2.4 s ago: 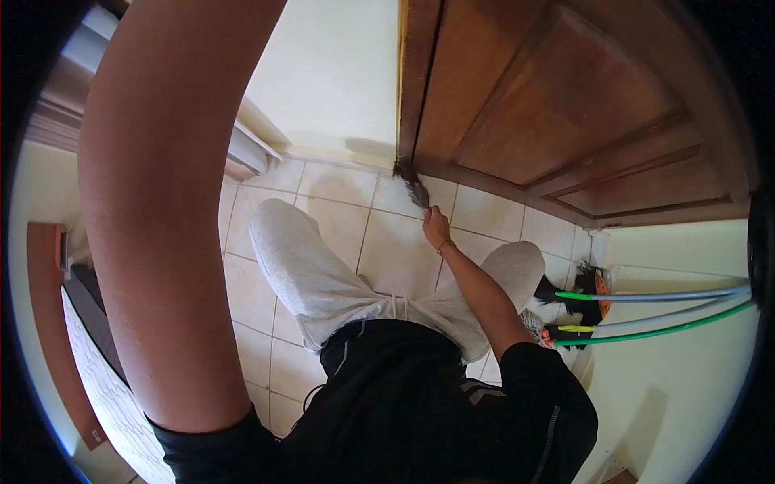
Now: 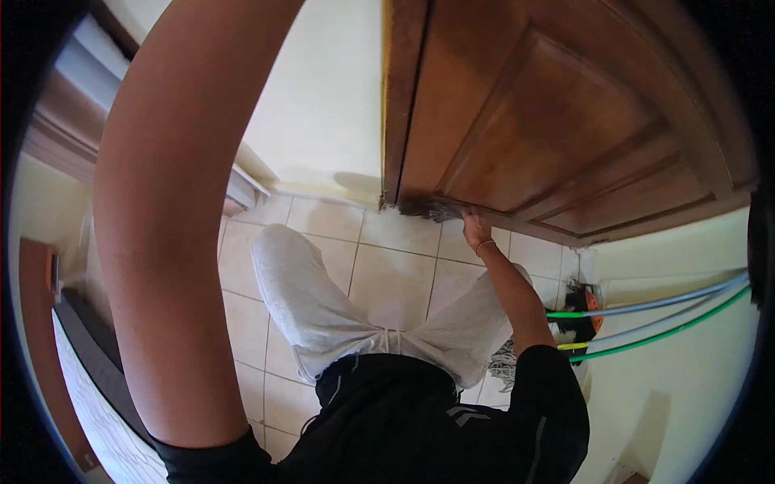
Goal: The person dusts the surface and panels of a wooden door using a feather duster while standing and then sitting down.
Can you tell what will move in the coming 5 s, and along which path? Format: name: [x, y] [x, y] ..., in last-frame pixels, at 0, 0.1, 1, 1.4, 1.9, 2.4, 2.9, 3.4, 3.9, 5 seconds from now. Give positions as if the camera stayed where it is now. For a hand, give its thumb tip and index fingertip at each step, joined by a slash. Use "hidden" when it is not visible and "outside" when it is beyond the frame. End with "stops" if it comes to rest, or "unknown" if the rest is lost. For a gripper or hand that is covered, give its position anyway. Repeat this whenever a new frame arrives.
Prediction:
grey and brown feather duster: hidden hidden [478, 102] [499, 109] [461, 209] [542, 195] [534, 182] [586, 158] [617, 178] [577, 234]

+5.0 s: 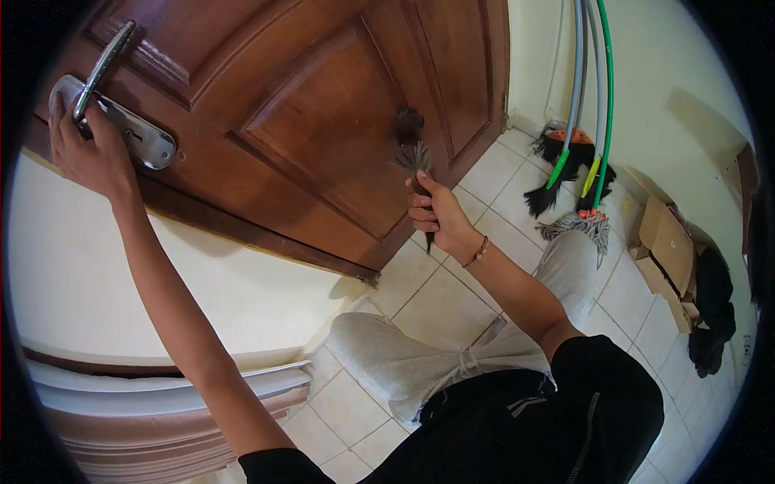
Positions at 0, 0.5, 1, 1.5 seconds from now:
grey and brown feather duster: [414, 155] [441, 194] [450, 183] [450, 199]
left hand: [89, 98]/[80, 94] [89, 105]/[78, 102] [82, 94]/[76, 88] [88, 109]/[77, 110]
right hand: [421, 172]/[411, 185] [457, 211]/[461, 214] [472, 200]/[474, 198] [457, 219]/[460, 223]

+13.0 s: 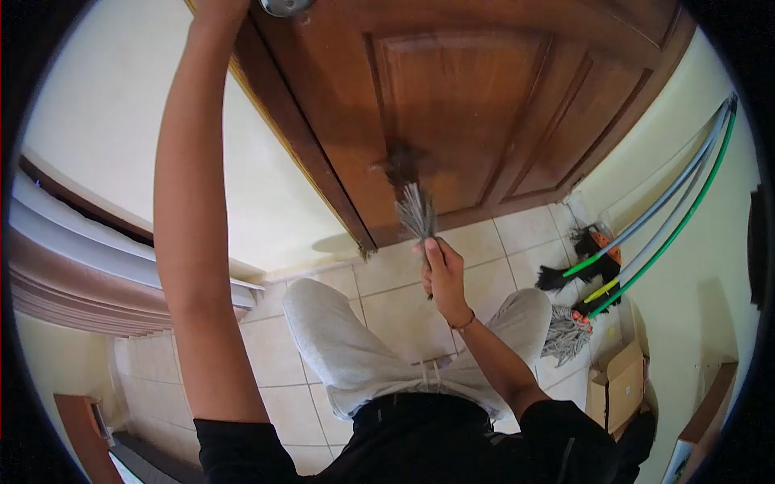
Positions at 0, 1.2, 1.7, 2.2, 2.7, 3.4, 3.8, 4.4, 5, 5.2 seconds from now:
grey and brown feather duster: [414, 203] [422, 142] [414, 141] [431, 125] [459, 118] [410, 155] [408, 184] [407, 197] [412, 211] [409, 212]
right hand: [434, 241]/[419, 254] [447, 204]/[424, 219] [452, 200]/[425, 213] [498, 185]/[466, 194] [532, 169]/[504, 180] [461, 208]/[441, 228] [431, 232]/[415, 249] [431, 240]/[417, 256] [430, 257]/[416, 273] [427, 258]/[415, 274]

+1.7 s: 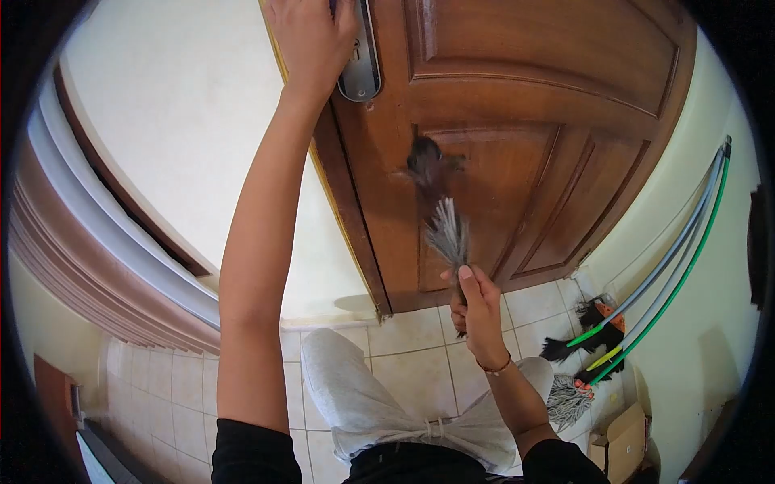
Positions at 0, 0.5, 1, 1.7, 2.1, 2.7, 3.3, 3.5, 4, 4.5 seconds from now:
grey and brown feather duster: [444, 220] [458, 209] [480, 204] [440, 231] [434, 254] [431, 265] [433, 278] [431, 278] [433, 285] [434, 294]
right hand: [469, 268]/[447, 278] [506, 258]/[480, 264] [533, 245]/[511, 254] [476, 275]/[459, 291] [449, 295]/[435, 308] [448, 302]/[434, 316] [446, 318]/[432, 331] [443, 319]/[430, 332] [445, 324]/[433, 335] [444, 330]/[433, 340]

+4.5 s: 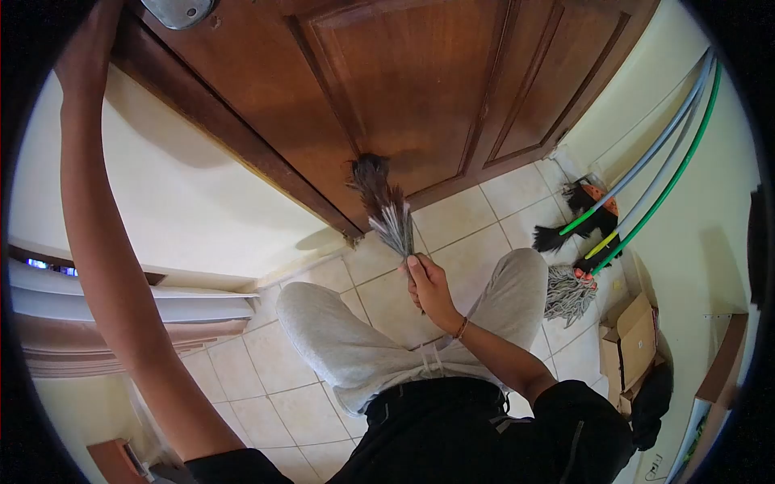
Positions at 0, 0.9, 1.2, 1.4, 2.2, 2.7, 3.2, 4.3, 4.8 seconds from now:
grey and brown feather duster: [390, 218] [397, 222] [396, 229] [402, 232] [426, 224] [420, 225] [471, 199] [473, 202] [455, 209]
right hand: [412, 259]/[403, 272] [415, 260]/[405, 272] [415, 261]/[406, 275] [417, 261]/[409, 275] [430, 245]/[422, 260] [445, 233]/[433, 249] [477, 217]/[465, 230] [472, 221]/[460, 237] [471, 222]/[461, 238]

